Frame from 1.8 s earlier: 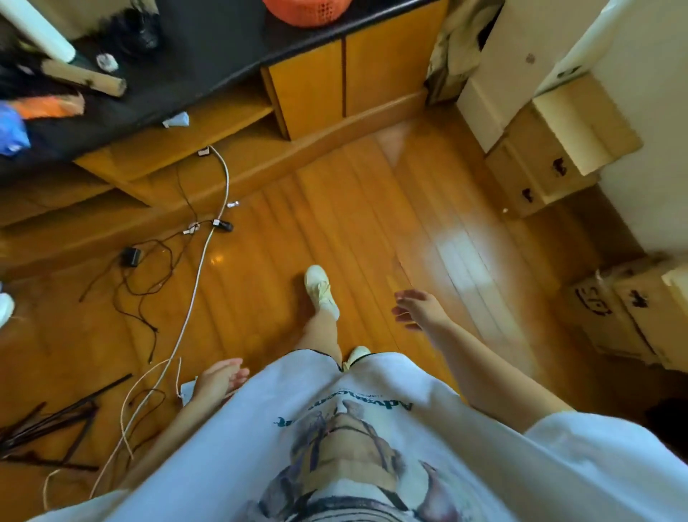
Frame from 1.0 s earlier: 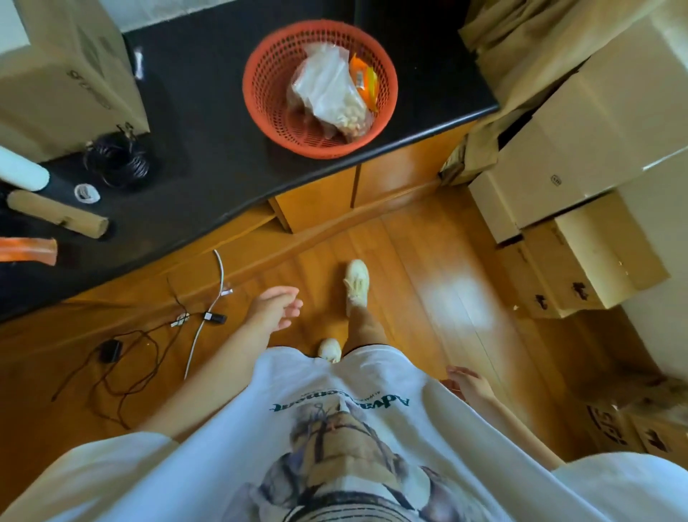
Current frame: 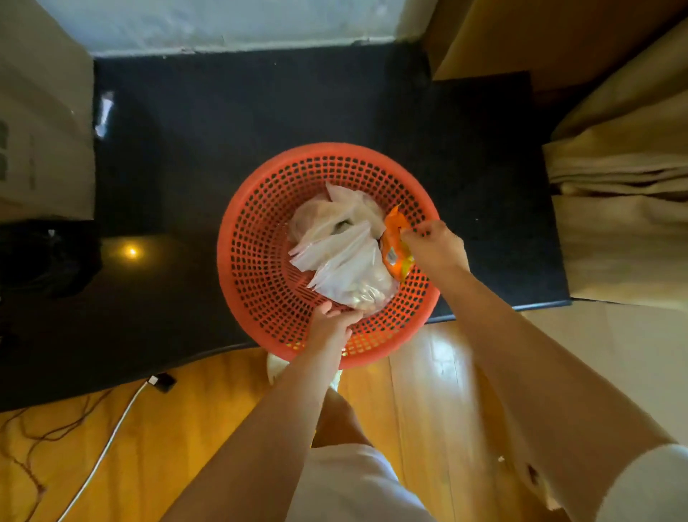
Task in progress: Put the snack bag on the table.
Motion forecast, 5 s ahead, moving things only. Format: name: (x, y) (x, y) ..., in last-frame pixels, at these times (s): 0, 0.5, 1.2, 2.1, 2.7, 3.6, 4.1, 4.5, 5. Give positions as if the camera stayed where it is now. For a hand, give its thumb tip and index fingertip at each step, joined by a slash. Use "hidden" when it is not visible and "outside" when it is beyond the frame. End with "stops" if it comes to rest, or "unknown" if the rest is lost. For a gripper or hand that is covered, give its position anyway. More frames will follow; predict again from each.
orange snack bag: (396, 245) (393, 219) (444, 282) outside hidden hidden hidden hidden hidden
clear zip bag of nuts: (356, 279) (354, 275) (334, 278) outside hidden hidden hidden hidden hidden
left hand: (362, 314)/(348, 302) (386, 297)/(369, 295) (356, 313)/(347, 285) outside unknown
right hand: (403, 228)/(413, 231) (382, 247)/(415, 222) (430, 284)/(454, 263) outside unknown

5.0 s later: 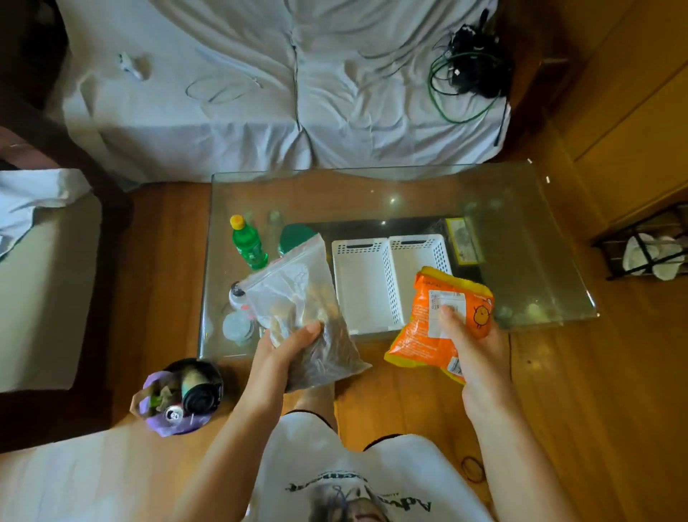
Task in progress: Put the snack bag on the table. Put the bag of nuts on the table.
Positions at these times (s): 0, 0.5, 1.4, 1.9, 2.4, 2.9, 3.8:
orange snack bag: (443, 324) (392, 163) (364, 220) (363, 222) (366, 214) (366, 214) hidden
clear zip bag of nuts: (302, 315) (303, 159) (323, 218) (321, 221) (325, 207) (325, 207) hidden
left hand: (318, 331)/(320, 311) (316, 166)/(316, 164) (332, 218)/(323, 224) (328, 223)/(315, 229) (321, 183)/(318, 187) (248, 350)/(246, 345) outside
right hand: (446, 312)/(448, 295) (390, 155)/(396, 162) (360, 211)/(367, 214) (363, 218)/(369, 217) (366, 188)/(367, 186) (327, 260)/(321, 259) (175, 486)/(182, 479)

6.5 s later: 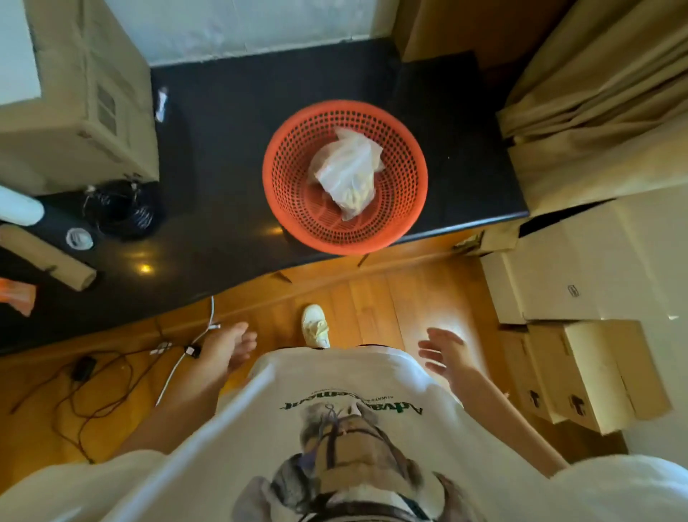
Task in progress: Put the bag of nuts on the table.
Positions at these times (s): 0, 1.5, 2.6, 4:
clear zip bag of nuts: hidden (351, 179) (413, 258) outside
clear zip bag of nuts: (350, 178) (376, 126) (495, 435) outside
left hand: (248, 323)/(256, 326) (364, 192)/(357, 176) (408, 271)/(424, 259) outside
right hand: (430, 336)/(424, 334) (372, 158)/(376, 152) (491, 429)/(475, 407) outside

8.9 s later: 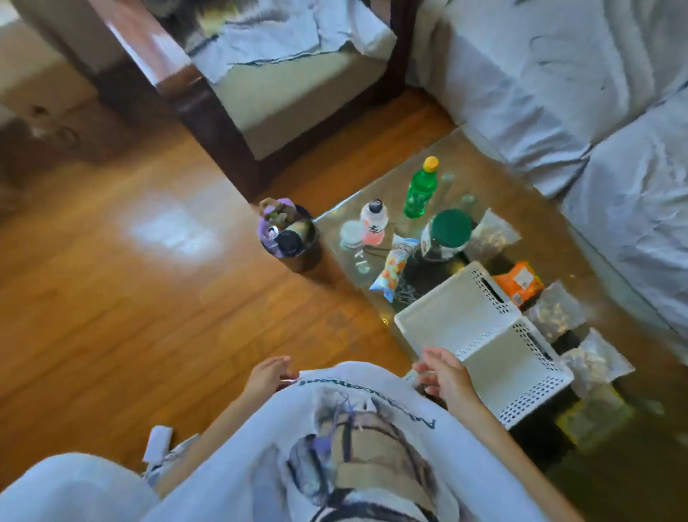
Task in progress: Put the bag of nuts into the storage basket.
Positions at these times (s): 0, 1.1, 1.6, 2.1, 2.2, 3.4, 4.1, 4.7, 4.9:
left hand: (290, 363)/(294, 364) (36, 386)/(53, 384) unknown
right hand: (423, 359)/(421, 352) (111, 228)/(122, 232) outside outside outside outside outside outside outside

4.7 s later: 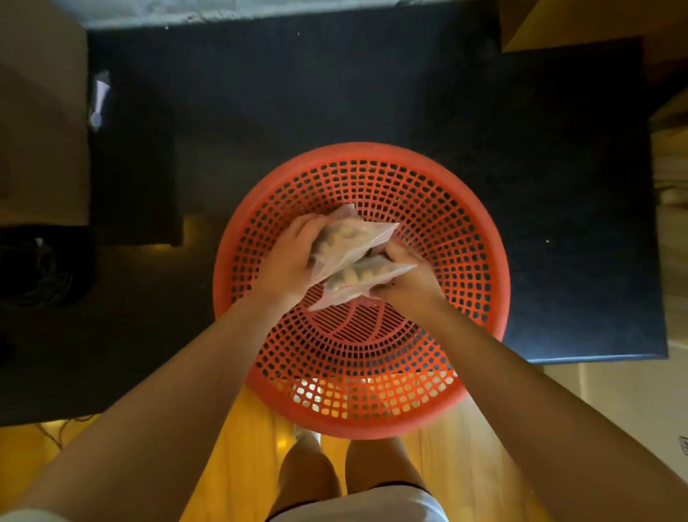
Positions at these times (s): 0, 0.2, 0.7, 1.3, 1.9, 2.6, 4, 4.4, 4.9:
clear zip bag of nuts: (346, 239) (331, 208) (338, 386) outside hidden hidden hidden hidden outside
clear zip bag of nuts: (361, 279) (383, 261) outside hidden hidden hidden hidden hidden outside
left hand: (326, 249)/(330, 220) (326, 245)/(339, 237) (314, 388)/(353, 357) outside unknown
right hand: (360, 290)/(365, 257) (371, 287)/(379, 263) outside/(632, 507) outside unknown

